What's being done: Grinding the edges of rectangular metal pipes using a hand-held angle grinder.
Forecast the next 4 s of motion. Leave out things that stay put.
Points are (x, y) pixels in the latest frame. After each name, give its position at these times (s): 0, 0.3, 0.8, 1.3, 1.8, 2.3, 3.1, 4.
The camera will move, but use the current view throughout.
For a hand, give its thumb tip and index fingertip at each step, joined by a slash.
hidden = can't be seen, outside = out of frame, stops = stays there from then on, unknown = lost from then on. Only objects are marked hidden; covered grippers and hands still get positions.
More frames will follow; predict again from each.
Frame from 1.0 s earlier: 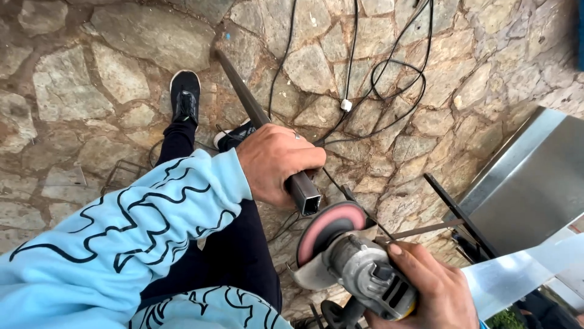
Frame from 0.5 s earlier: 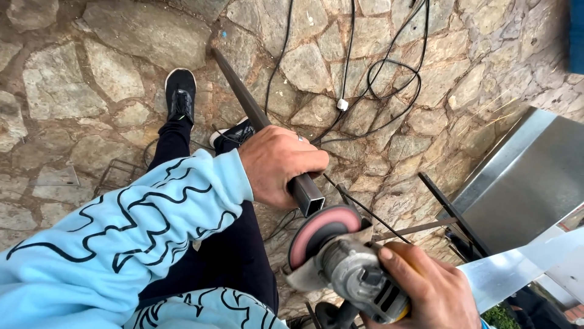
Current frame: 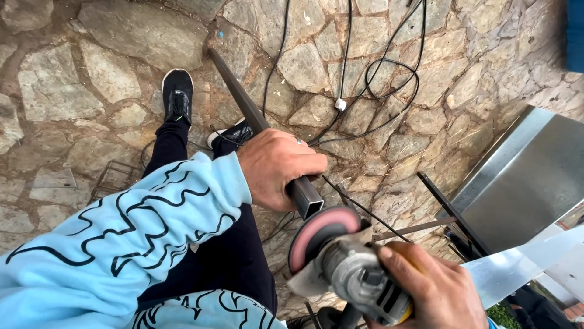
long rectangular metal pipe: (261, 127) (262, 127) (258, 122) (270, 121) (272, 122) (273, 122) (289, 118) (295, 119)
gray and yellow angle grinder: (355, 273) (353, 274) (379, 268) (329, 262) (332, 256) (329, 249) (325, 250) (340, 227)
left hand: (307, 198)/(304, 176) (308, 198)/(304, 175) (299, 181)/(299, 154) (292, 173)/(296, 155) (288, 176)/(294, 160) (295, 177)/(303, 164) (303, 154)/(306, 137) (292, 152)/(319, 126)
right hand: (372, 304)/(382, 239) (373, 305)/(389, 241) (355, 298)/(392, 247) (331, 296)/(360, 235) (338, 285)/(362, 226) (342, 285)/(360, 219) (323, 291)/(352, 226) (337, 264)/(373, 204)

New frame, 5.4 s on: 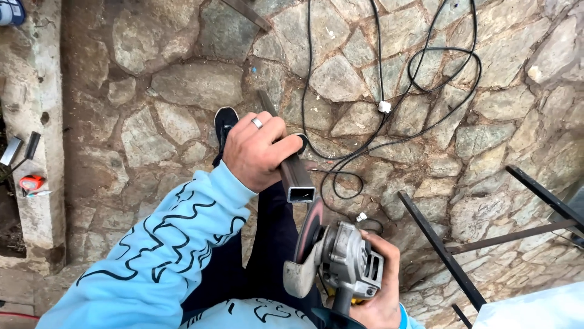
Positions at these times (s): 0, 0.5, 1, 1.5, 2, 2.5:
long rectangular metal pipe: (282, 146) (285, 146) (292, 142) (296, 145) (297, 144) (297, 140)
gray and yellow angle grinder: (345, 260) (354, 251) (363, 249) (340, 251) (367, 243) (345, 246)
left hand: (312, 167)/(292, 148) (313, 163)/(308, 152) (304, 152)/(305, 130) (313, 152)/(307, 133) (319, 147)/(303, 133) (317, 138)/(300, 126)
right hand: (331, 296)/(373, 234) (343, 285)/(383, 227) (342, 288)/(391, 228) (325, 289)/(370, 229) (342, 283)/(401, 222) (324, 291)/(374, 227)

